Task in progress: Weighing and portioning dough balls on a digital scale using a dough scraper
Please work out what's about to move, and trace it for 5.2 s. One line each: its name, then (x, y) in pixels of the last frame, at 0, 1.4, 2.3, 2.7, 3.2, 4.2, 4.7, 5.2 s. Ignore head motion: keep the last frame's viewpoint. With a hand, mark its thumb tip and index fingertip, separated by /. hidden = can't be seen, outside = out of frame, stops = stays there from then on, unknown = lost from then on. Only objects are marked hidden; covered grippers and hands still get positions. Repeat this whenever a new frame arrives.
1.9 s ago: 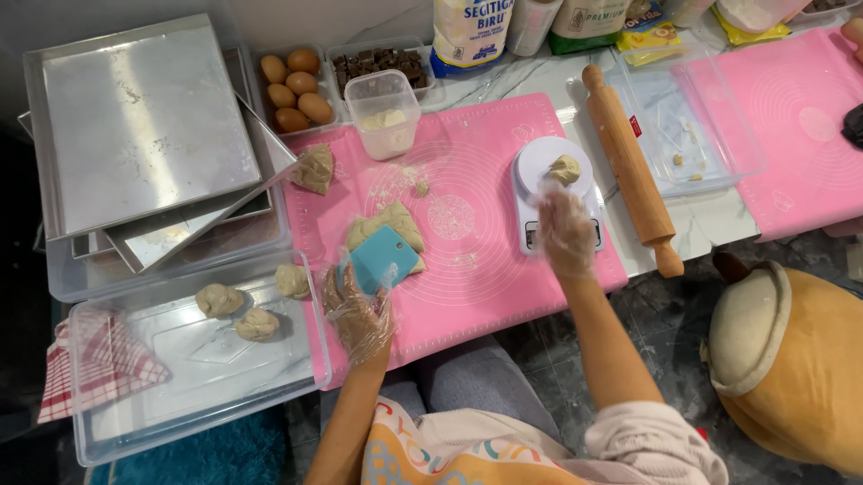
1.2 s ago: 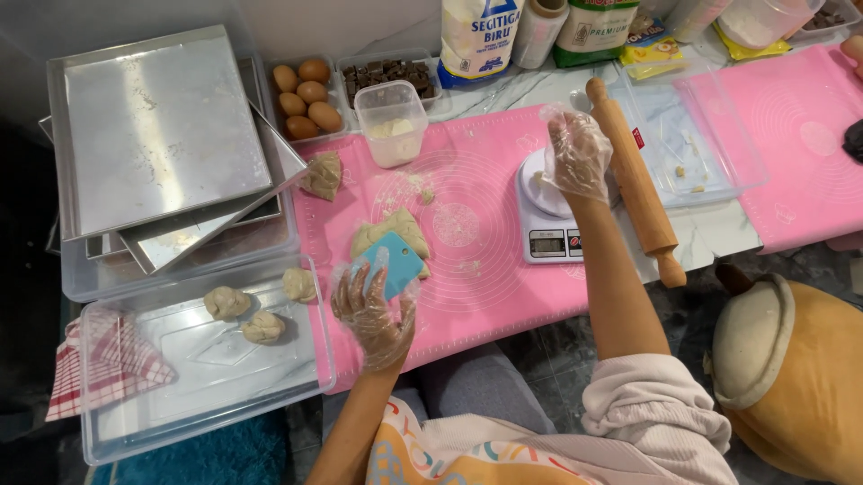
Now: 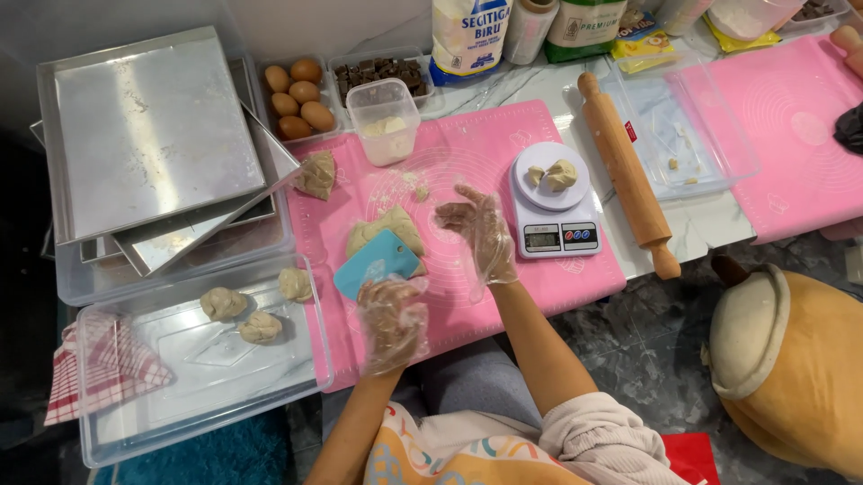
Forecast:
dough ball: (562, 174) (562, 174) (562, 174) (562, 174) (556, 178) (497, 180) (458, 206) (458, 206)
small dough piece: (421, 193) (550, 167) (544, 171) (544, 171) hidden hidden hidden hidden
left hand: (426, 304)/(423, 293) (363, 296)/(377, 290) (355, 299)/(377, 292) (354, 300)/(377, 290) (355, 300)/(376, 293) (351, 302)/(373, 293) (349, 304)/(372, 293) (409, 288)/(413, 272)
right hand: (502, 193)/(460, 180) (593, 184)/(556, 158) (427, 246)/(432, 246) (428, 251)/(432, 249) (535, 173)/(550, 154) (491, 182)/(489, 181) (468, 179)/(462, 157) (492, 171)/(486, 150)

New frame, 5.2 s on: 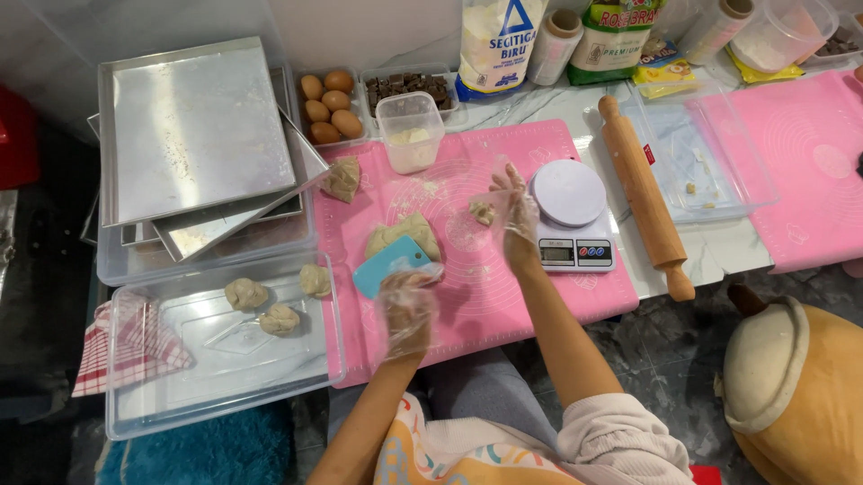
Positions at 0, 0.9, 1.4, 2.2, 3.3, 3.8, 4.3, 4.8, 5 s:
blue plastic dough scraper: (394, 267) (394, 267) (400, 267) (502, 195) (492, 199) (482, 196) (506, 195) (457, 224) (464, 223)
large lump of dough: (403, 234) (403, 234) (403, 234) (412, 246) (422, 230) stops
dough ball: (481, 212) (481, 212) (469, 216) (471, 217) (477, 228) (481, 231) (450, 211) (427, 228) (430, 235)
left hand: (427, 288)/(431, 273) (474, 303)/(477, 303) (378, 282)/(395, 270) (418, 234)/(410, 218) (478, 251)/(475, 226) (484, 258)/(479, 235) (464, 222)/(456, 195) (444, 259)/(421, 214) (450, 272)/(435, 221)
right hand: (514, 180)/(509, 161) (552, 186)/(534, 164) (469, 228)/(467, 197) (492, 213)/(504, 194) (495, 204)/(499, 176) (485, 207)/(495, 182) (507, 193)/(521, 181) (456, 218)/(452, 195) (441, 230)/(436, 214)

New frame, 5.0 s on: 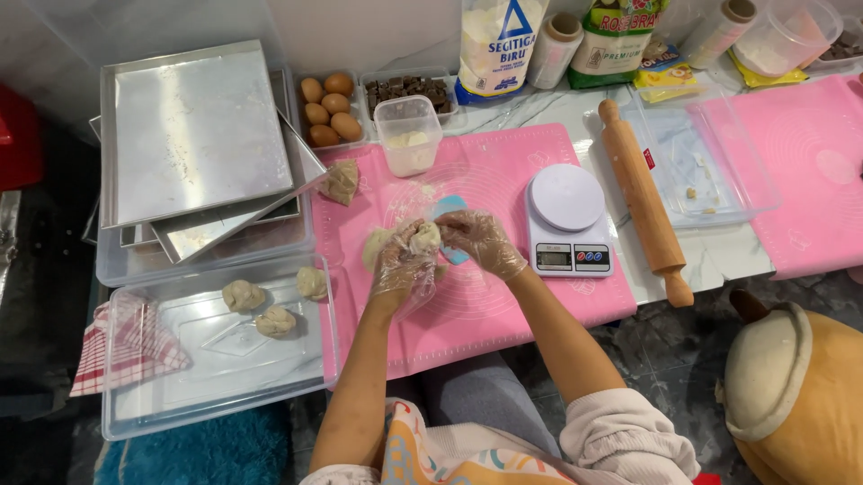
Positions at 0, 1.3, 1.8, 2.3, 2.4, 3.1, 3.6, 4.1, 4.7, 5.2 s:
dough ball: (423, 238) (504, 219) (542, 201) (576, 185) stops
thin dough scrap: hidden (435, 229) (435, 229) (435, 229) (435, 229) (435, 229) (435, 229) (435, 229) (435, 229) (474, 212)
left hand: (444, 276)/(430, 224) (391, 256)/(414, 244) (395, 295)/(400, 283) (370, 292)/(377, 264) (361, 290)/(375, 260) (371, 272)/(395, 237) (329, 265)/(378, 207) (323, 281)/(390, 217) (364, 320)/(378, 279) (375, 313)/(381, 273)
right hand: (436, 233)/(431, 217) (502, 186)/(497, 202) (605, 155)/(618, 161) (605, 195)/(561, 188) (579, 183)/(560, 154) (421, 295)/(424, 269) (412, 346)/(401, 339) (403, 334)/(397, 329) (456, 280)/(458, 277) (443, 231)/(436, 224)

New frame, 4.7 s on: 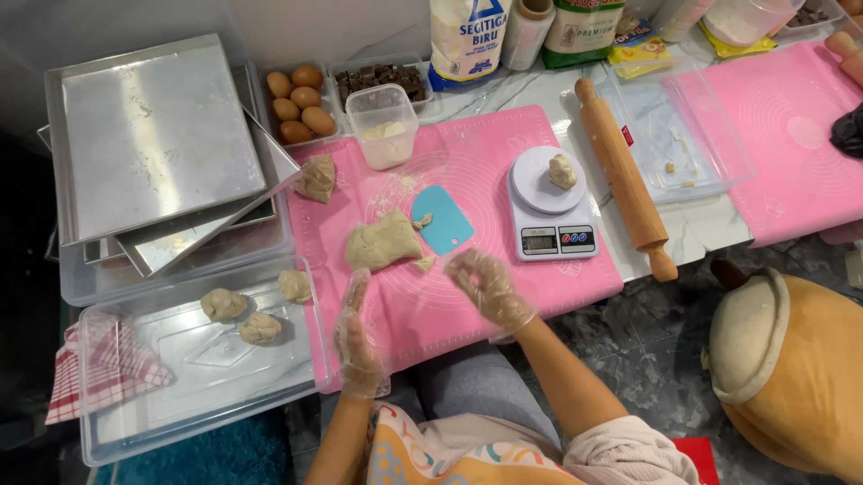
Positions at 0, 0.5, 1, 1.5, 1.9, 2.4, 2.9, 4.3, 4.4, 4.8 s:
thin dough scrap: (417, 225) (455, 204) (491, 184) (527, 164) (535, 167) (546, 170) (543, 175) (543, 175) (543, 175) hidden
left hand: (348, 323)/(360, 280) (360, 314)/(364, 273) (369, 310)/(372, 278) (362, 305)/(380, 278) (366, 307)/(387, 280) (367, 306)/(389, 282) (369, 309)/(393, 285) (361, 314)/(384, 284) stops
right hand: (441, 273)/(443, 270) (425, 223)/(418, 216) (417, 226)/(424, 218) (515, 168)/(519, 162) (552, 169)/(553, 167) (547, 131)/(562, 137) (574, 149)/(563, 139) (551, 177)/(560, 163) (556, 163)/(576, 146) (536, 175)/(558, 163)

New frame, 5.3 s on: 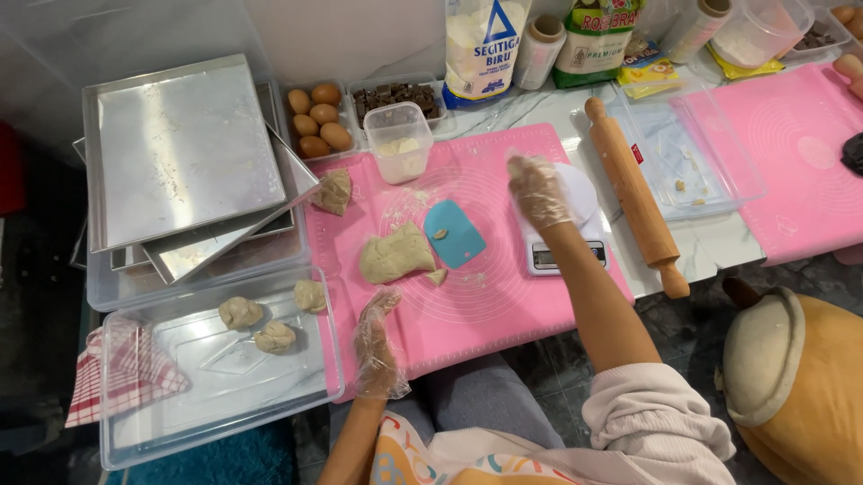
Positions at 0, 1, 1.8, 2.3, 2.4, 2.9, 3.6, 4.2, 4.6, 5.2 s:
dough ball: (520, 171) (474, 212) (481, 201) (498, 183) (498, 183) (498, 206) (477, 210) (418, 267) (415, 263) (432, 286)
left hand: (372, 323)/(399, 297) (371, 319)/(396, 295) (372, 318)/(398, 300) (375, 315)/(399, 298) (374, 316)/(399, 299) (376, 313)/(399, 300) (372, 278)/(395, 264) (410, 242)/(416, 245) (374, 244)/(411, 242) (413, 254)/(432, 258)
right hand: (519, 179)/(517, 166) (476, 214)/(476, 199) (466, 192)/(481, 197) (491, 180)/(482, 183) (505, 165)/(489, 165) (491, 169)/(495, 190) (470, 187)/(461, 186) (448, 224)/(420, 224) (416, 274)/(412, 253) (423, 249)/(410, 250)

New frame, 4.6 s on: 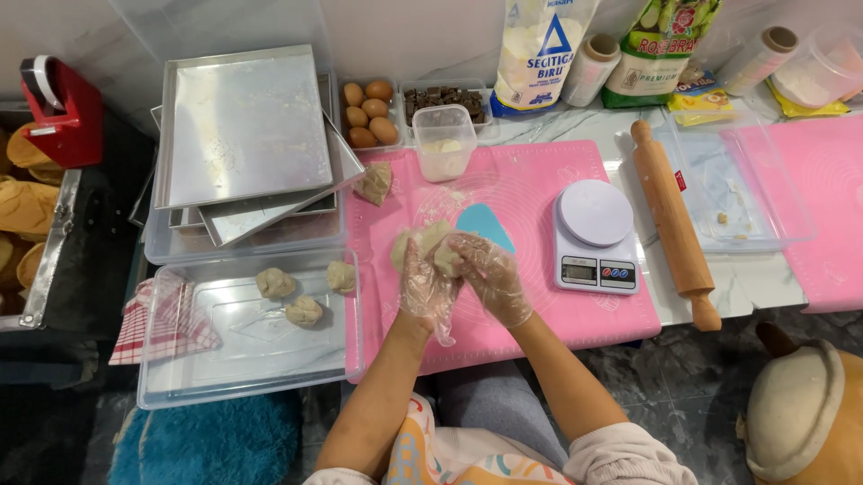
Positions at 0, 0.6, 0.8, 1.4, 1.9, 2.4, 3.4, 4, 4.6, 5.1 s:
dough ball: (448, 257) (460, 282) (453, 296) (231, 279) (226, 285) (236, 286) stops
small dough wedge: (462, 274) (462, 274) (462, 274) (462, 274) (462, 274) (462, 274) (475, 253) (478, 247) (475, 252) hidden
left hand: (411, 233)/(447, 236) (446, 248)/(463, 255) (458, 275)/(456, 277) (141, 326)/(186, 294) (248, 282)/(232, 275) (259, 285)/(227, 266) (498, 300)/(482, 265) (505, 292)/(481, 255) (450, 258)/(425, 228) (449, 259)/(425, 236)
right hand: (449, 266)/(447, 246) (459, 243)/(446, 242) (496, 229)/(469, 228) (524, 225)/(494, 229) (518, 231)/(495, 235) (488, 249)/(487, 233) (504, 237)/(506, 229) (486, 221)/(498, 226) (497, 226)/(500, 217) (481, 242)/(487, 224)

